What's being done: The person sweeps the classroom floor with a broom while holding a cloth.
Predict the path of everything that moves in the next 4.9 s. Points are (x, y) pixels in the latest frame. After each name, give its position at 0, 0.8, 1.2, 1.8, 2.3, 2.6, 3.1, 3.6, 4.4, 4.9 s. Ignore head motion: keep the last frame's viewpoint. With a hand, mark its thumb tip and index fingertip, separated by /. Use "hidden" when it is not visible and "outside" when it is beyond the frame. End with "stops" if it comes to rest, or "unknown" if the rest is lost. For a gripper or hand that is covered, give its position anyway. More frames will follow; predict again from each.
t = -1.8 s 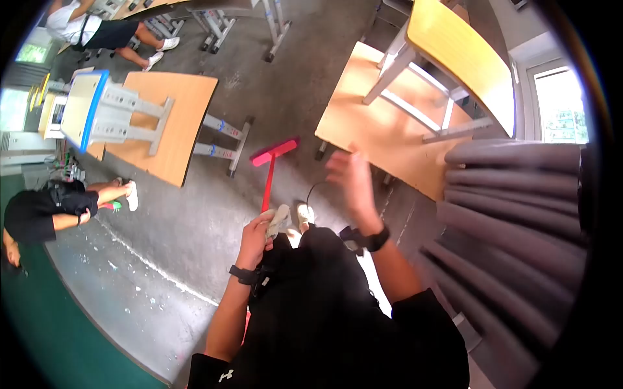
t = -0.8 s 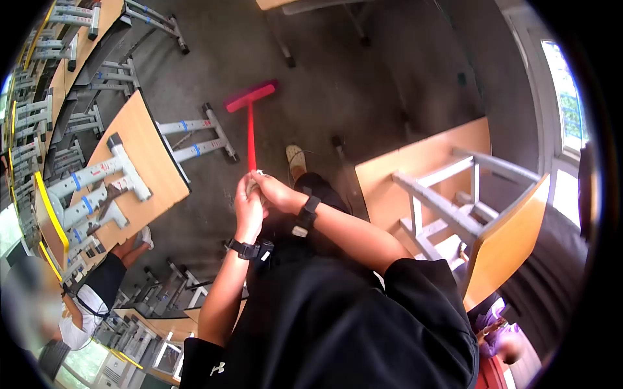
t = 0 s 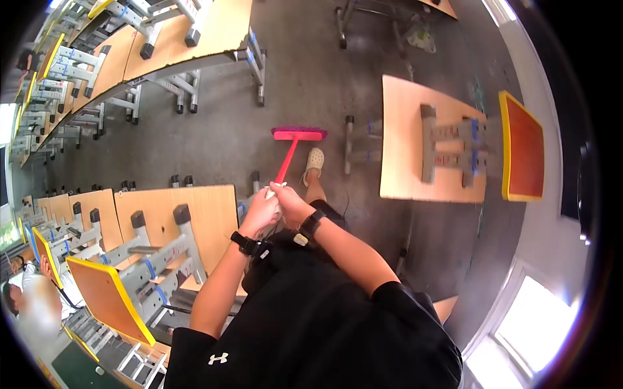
pink broom with red handle: (286, 163) (196, 102) (163, 129) (130, 140) (110, 151) (95, 155) (82, 162) (67, 165) (59, 168) (62, 173)
off-white cloth: (273, 194) (209, 135) (179, 142) (145, 144) (120, 154) (102, 154) (86, 162) (71, 164) (61, 167) (54, 173)
left hand: (279, 195)/(281, 191) (200, 127)/(204, 125) (176, 134)/(179, 132) (137, 138)/(140, 138) (118, 151)/(120, 155) (100, 151)/(101, 155) (85, 160)/(87, 163) (69, 163)/(70, 165) (60, 166)/(61, 168) (52, 172)/(56, 175)
right hand: (271, 182)/(265, 191) (196, 128)/(203, 138) (179, 147)/(189, 151) (146, 146)/(153, 147) (117, 155)/(121, 156) (100, 155)/(104, 155) (83, 162)/(87, 162) (70, 164)/(73, 165) (60, 169)/(63, 169) (56, 176)/(58, 176)

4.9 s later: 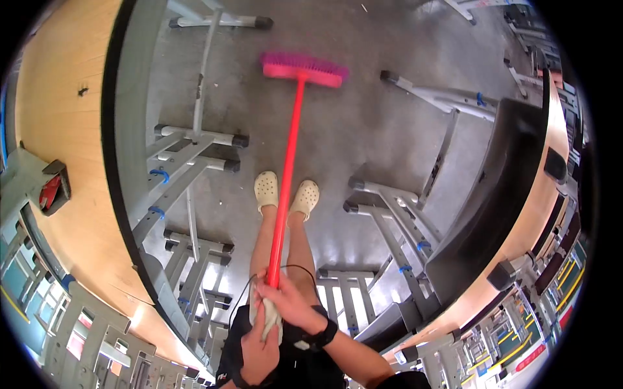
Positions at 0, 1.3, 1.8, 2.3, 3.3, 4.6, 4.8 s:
pink broom with red handle: (287, 180) (300, 190) (324, 208) (326, 121) (302, 226) (229, 335) (227, 327)
off-white cloth: (267, 315) (321, 325) (323, 335) (299, 245) (286, 318) outside (258, 386)
left hand: (269, 329)/(258, 304) (323, 339)/(309, 318) (323, 348)/(310, 327) (298, 264)/(286, 241) (279, 331)/(269, 312) outside outside
right hand: (259, 286)/(256, 276) (299, 274)/(299, 258) (311, 283)/(308, 270) (298, 174)/(296, 168) (273, 274)/(276, 263) (216, 361)/(218, 359) (224, 343)/(225, 341)

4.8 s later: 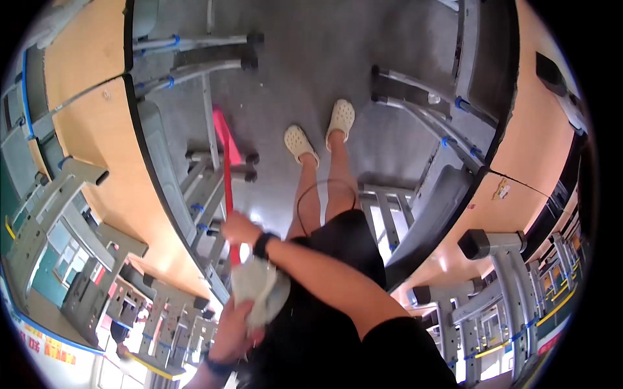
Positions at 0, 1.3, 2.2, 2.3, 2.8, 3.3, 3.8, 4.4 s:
pink broom with red handle: (229, 199) (292, 168) (325, 24) outside outside hidden hidden hidden
off-white cloth: (259, 288) (282, 270) (306, 141) (316, 99) outside hidden hidden hidden
left hand: (251, 303)/(257, 297) (267, 289)/(262, 268) (308, 137)/(300, 96) (317, 99)/(310, 60) outside unknown
right hand: (229, 239)/(231, 236) (271, 200)/(272, 204) (296, 94)/(293, 89) (304, 58)/(300, 57) outside outside unknown

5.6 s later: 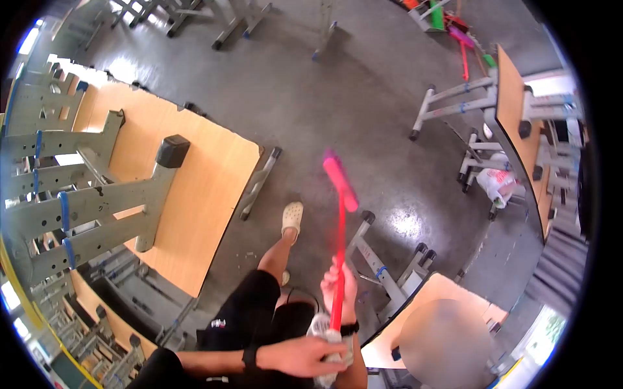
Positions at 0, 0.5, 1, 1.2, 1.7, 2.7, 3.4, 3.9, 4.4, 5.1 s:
pink broom with red handle: (342, 248) (379, 101) (419, 9) outside outside outside outside outside outside outside
off-white cloth: (329, 342) (422, 180) (464, 19) outside outside outside outside outside outside outside
left hand: (341, 367)/(341, 359) (443, 193)/(434, 199) (463, 16)/(467, 22) outside outside outside outside outside outside outside
right hand: (345, 264)/(336, 260) (368, 139)/(360, 138) (411, 33)/(407, 35) (420, 11)/(414, 14) outside outside outside outside outside outside

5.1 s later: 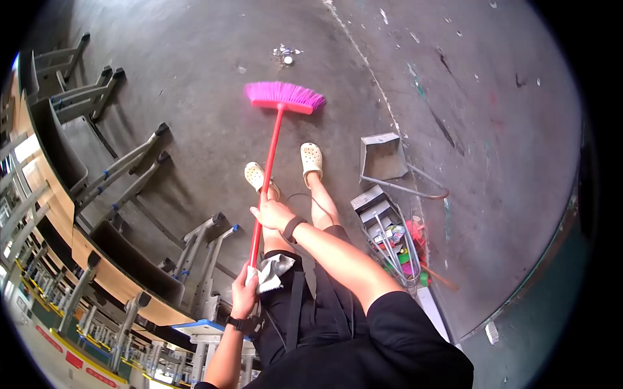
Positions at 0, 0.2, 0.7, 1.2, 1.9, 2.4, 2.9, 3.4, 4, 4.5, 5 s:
pink broom with red handle: (269, 173) (252, 175) (155, 268) (162, 288) (291, 343) (325, 347) (333, 307) (316, 297) (305, 291) (301, 298) (324, 282)
off-white cloth: (273, 272) (260, 278) (193, 327) (211, 312) (317, 340) (336, 347) (333, 332) (352, 309) (338, 304) (327, 312) (354, 319)
left hand: (256, 279)/(253, 265) (244, 285)/(240, 268) (187, 334)/(180, 313) (213, 324)/(209, 312) (325, 346)/(320, 338) (342, 350)/(340, 343) (340, 335)/(343, 327) (355, 309)/(351, 304) (342, 303)/(339, 298) (332, 312)/(330, 306) (357, 321)/(355, 316)
right hand: (252, 209)/(267, 192) (243, 209)/(261, 187) (178, 273)/(176, 255) (160, 262)/(163, 253) (262, 333)/(260, 327) (297, 350)/(295, 345) (332, 296)/(332, 288) (312, 285)/(315, 284) (315, 283)/(311, 279) (306, 284)/(303, 281) (347, 256)/(346, 251)

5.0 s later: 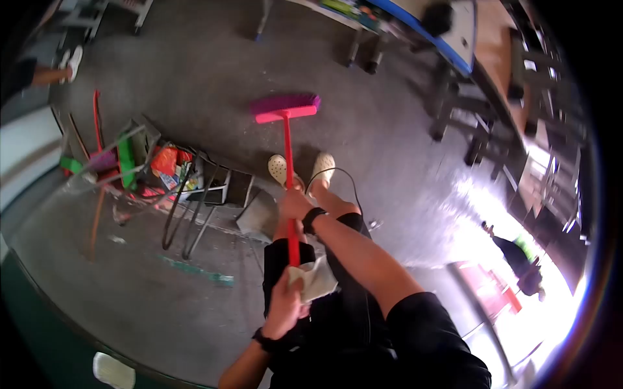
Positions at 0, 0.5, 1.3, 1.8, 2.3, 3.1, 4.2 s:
pink broom with red handle: (290, 175) (387, 250) (370, 293) (31, 193) hidden hidden hidden
off-white cloth: (313, 279) (378, 304) (344, 339) (52, 280) (18, 104) hidden hidden
left hand: (302, 279)/(307, 274) (377, 300)/(380, 304) (323, 338)/(332, 340) (41, 274)/(45, 271) unknown
right hand: (285, 209)/(288, 208) (357, 259)/(358, 259) (376, 245)/(370, 242) (348, 170)/(345, 154) (110, 14)/(117, 14) unknown

